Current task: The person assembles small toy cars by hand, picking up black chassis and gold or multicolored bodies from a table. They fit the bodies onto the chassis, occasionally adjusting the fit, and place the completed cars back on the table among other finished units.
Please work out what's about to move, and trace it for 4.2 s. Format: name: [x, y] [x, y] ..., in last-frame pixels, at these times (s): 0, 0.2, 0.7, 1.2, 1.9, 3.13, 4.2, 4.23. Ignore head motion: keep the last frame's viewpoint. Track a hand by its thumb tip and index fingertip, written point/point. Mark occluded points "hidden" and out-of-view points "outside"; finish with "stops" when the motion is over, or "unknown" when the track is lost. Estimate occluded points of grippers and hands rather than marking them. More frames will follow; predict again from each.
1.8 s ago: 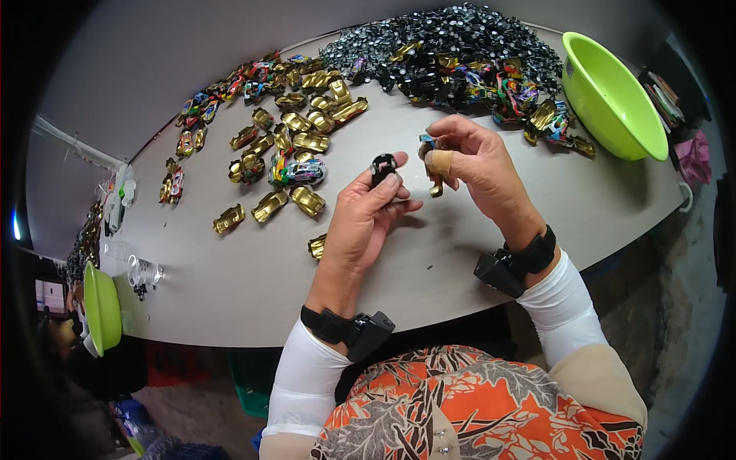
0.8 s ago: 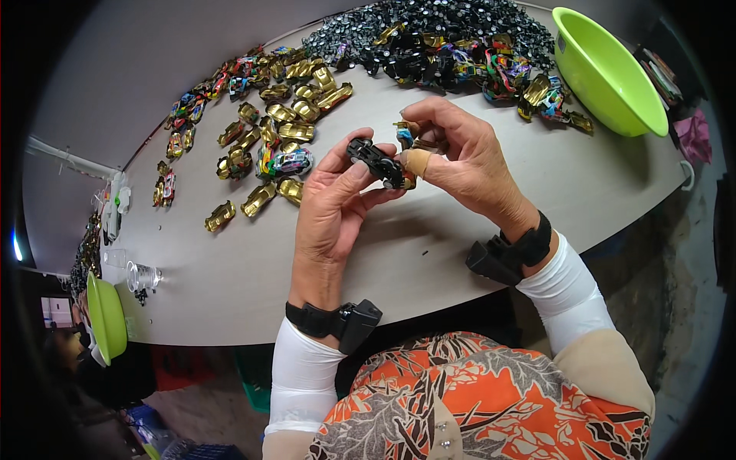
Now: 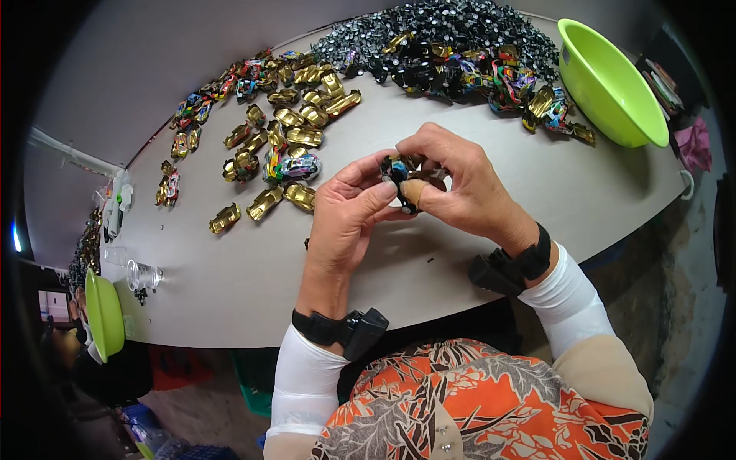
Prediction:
black toy car chassis: [398, 184] [403, 188] [401, 182] [402, 196] [395, 197] [412, 209] [341, 226] [349, 221]
left hand: [393, 185]/[393, 153] [395, 187]/[395, 155] [400, 189]/[408, 161] [408, 201]/[417, 191] [399, 196]/[401, 175] [407, 218]/[403, 212] [333, 243]/[336, 230] [338, 235]/[343, 223]
right hand: [418, 181]/[405, 160] [416, 186]/[403, 166] [412, 185]/[409, 166] [428, 190]/[426, 191] [422, 192]/[416, 186] [426, 207]/[429, 210] [387, 160]/[382, 155] [398, 148]/[392, 144]

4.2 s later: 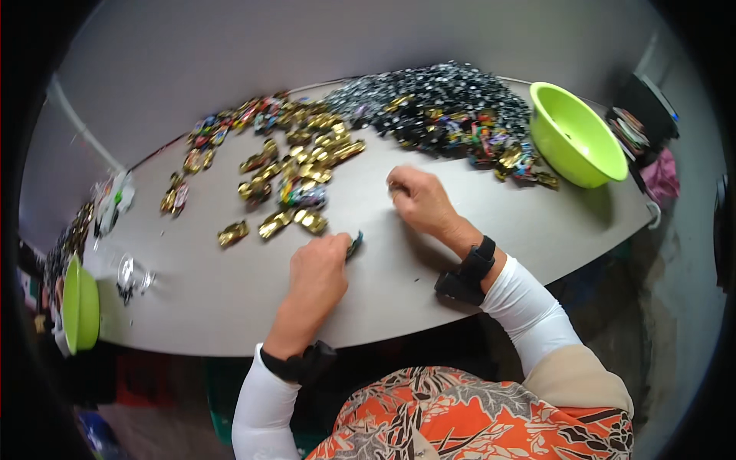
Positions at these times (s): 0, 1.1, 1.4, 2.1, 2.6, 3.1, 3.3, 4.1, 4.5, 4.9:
black toy car chassis: hidden [420, 220] [428, 216] [349, 194] [366, 202] [377, 207] [377, 208] [394, 214] [392, 215] [380, 204]
blue multicolored car body: hidden [380, 208] [386, 220] [397, 223] [404, 225] [402, 215] [411, 209] [404, 207] [407, 207] [412, 196]
left hand: [343, 255]/[349, 245] [379, 221]/[377, 207] [375, 220]/[372, 194] [351, 190]/[344, 173] [361, 201]/[358, 182] [386, 221]/[371, 203] [393, 217]/[378, 194] [386, 202]/[389, 191] [392, 212]/[396, 194] [379, 206]/[381, 183]
right hand: [399, 188]/[395, 184] [434, 222]/[422, 204] [440, 218]/[435, 194] [378, 243]/[367, 226] [397, 235]/[408, 221] [409, 215]/[398, 205] [420, 199]/[401, 196] [413, 200]/[400, 194] [419, 202]/[404, 185] [414, 204]/[417, 176]

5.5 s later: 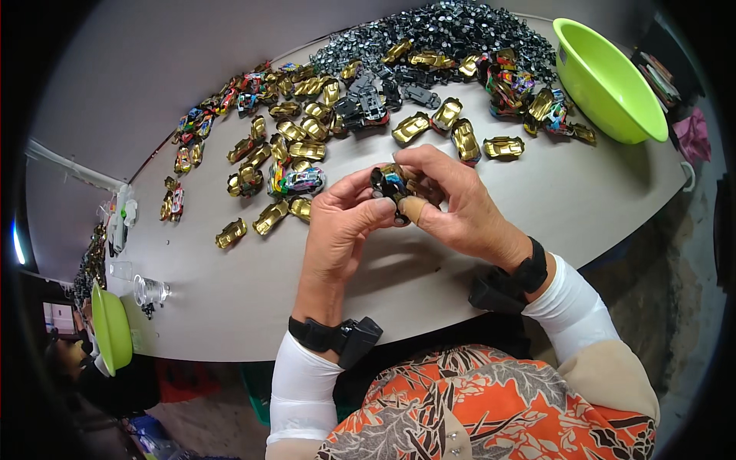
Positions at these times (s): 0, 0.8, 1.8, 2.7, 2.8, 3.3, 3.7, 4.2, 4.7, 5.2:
black toy car chassis: [389, 195] [395, 196] [399, 217] [388, 206] [390, 208] [409, 220] [386, 228] hidden hidden hidden
green and gold car body: [459, 206] [459, 206] [459, 206] [459, 206] [459, 206] [459, 206] [459, 206] [459, 206] [428, 184] [441, 207]
left hand: [392, 200]/[389, 165] [387, 192]/[402, 169] [418, 232]/[414, 219] [394, 192]/[398, 183] [398, 194]/[401, 186] [423, 230]/[427, 221] [397, 241]/[399, 232] [255, 375]/[244, 358] [352, 134]/[351, 115] [355, 184]/[357, 175]
right hand: [411, 202]/[400, 165] [401, 209]/[406, 180] [430, 219]/[424, 216] [432, 192]/[426, 189] [433, 191]/[427, 187] [433, 217]/[429, 215] [409, 229]/[408, 223] [467, 157]/[457, 146] [427, 191]/[422, 180] [450, 171]/[449, 156]

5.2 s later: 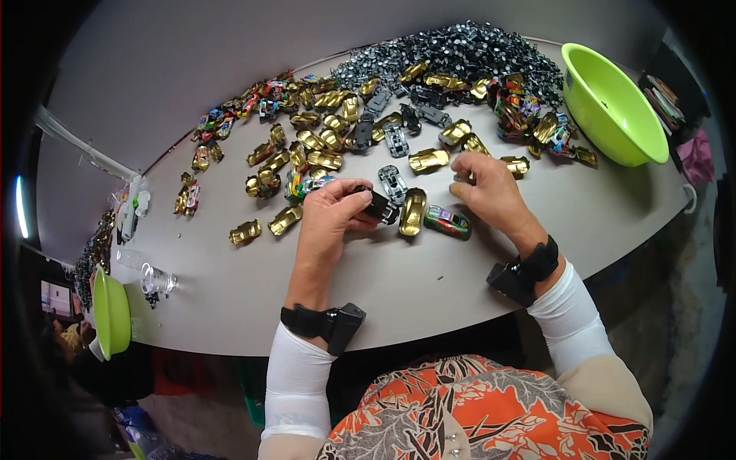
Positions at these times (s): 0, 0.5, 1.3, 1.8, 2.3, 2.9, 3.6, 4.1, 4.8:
green and gold car body: [447, 221] [447, 208] [448, 204] [446, 196] [427, 202] [408, 200] [415, 208] hidden hidden
black toy car chassis: [377, 206] [374, 215] [385, 206] [388, 202] [399, 208] [406, 213] [410, 215] [398, 228] [404, 233]
striped multicolored car body: [412, 213] [392, 214] [392, 203] stops
left hand: [369, 194]/[371, 187] [365, 224]/[362, 215] [395, 218]/[393, 189] [396, 211]/[387, 173] [394, 207]/[394, 175] [403, 216]/[400, 182] [405, 218]/[413, 196] [404, 227]/[409, 209] [415, 240]/[418, 229]
right hand: [457, 187]/[457, 174] [449, 217]/[442, 192] [461, 194]/[463, 189] [446, 206]/[458, 193] [429, 203]/[427, 175] [419, 219]/[420, 190] [417, 219]/[415, 197] [438, 212]/[432, 205] [430, 231]/[425, 223]

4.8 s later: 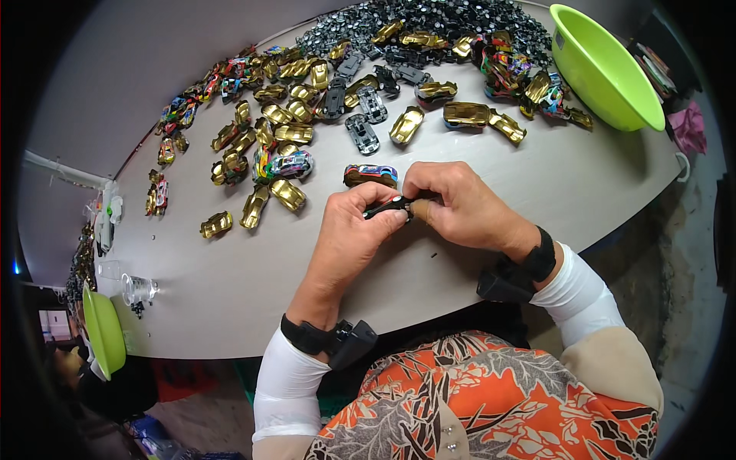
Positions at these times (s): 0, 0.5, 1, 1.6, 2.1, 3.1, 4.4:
black toy car chassis: [389, 208] [366, 192] [389, 214] [386, 219] [279, 377] hidden hidden
black toy car chassis: [362, 135] [362, 135] [362, 135] [362, 135] [362, 135] [345, 134] [361, 161]
silver patterned gold car body: [406, 125] [406, 125] [406, 125] [406, 125] [406, 125] [467, 137] [402, 149]
left hand: [402, 216]/[404, 202] [368, 184]/[368, 168] [401, 215]/[405, 194] [401, 231]/[405, 217] [282, 381]/[275, 362] [337, 152]/[342, 126] [392, 162]/[386, 155]
right hand: [418, 204]/[412, 196] [428, 188]/[419, 183] [429, 200]/[420, 191] [408, 222]/[402, 215] [420, 147]/[412, 140] [469, 131]/[462, 122] [418, 165]/[414, 147]

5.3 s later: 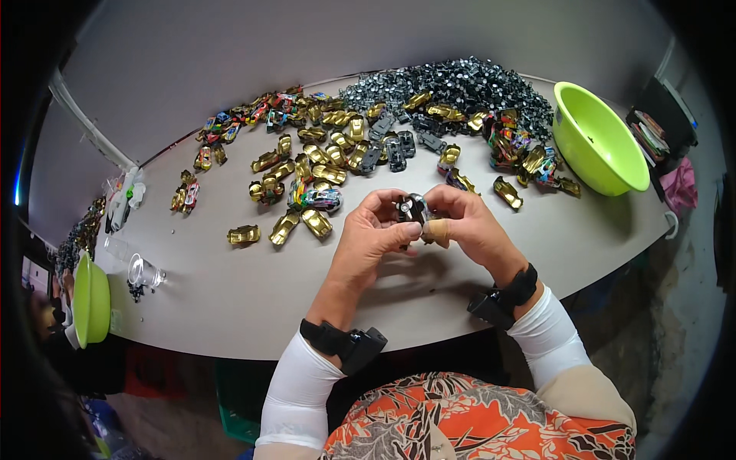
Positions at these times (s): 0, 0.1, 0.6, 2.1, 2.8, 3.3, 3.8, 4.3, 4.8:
black toy car chassis: [406, 212] [390, 211] [405, 220] [411, 217] [418, 222] [416, 224] [404, 223] [408, 229] [413, 235]
silver patterned gold car body: [421, 214] [423, 214] [423, 217] [420, 213] [424, 213] [420, 214] [410, 217] [419, 229] hidden
left hand: [418, 223]/[407, 200] [412, 223]/[399, 204] [401, 221]/[409, 190] [410, 224]/[409, 196] [419, 227]/[419, 197] [416, 226]/[416, 199] [394, 207]/[404, 205] [411, 223]/[414, 211] [425, 246]/[424, 235]
right hand: [428, 227]/[420, 209] [438, 219]/[424, 206] [433, 221]/[423, 203] [431, 232]/[427, 200] [432, 234]/[423, 201] [429, 236]/[421, 206] [429, 227]/[424, 199] [426, 228]/[424, 218] [440, 239]/[434, 236]

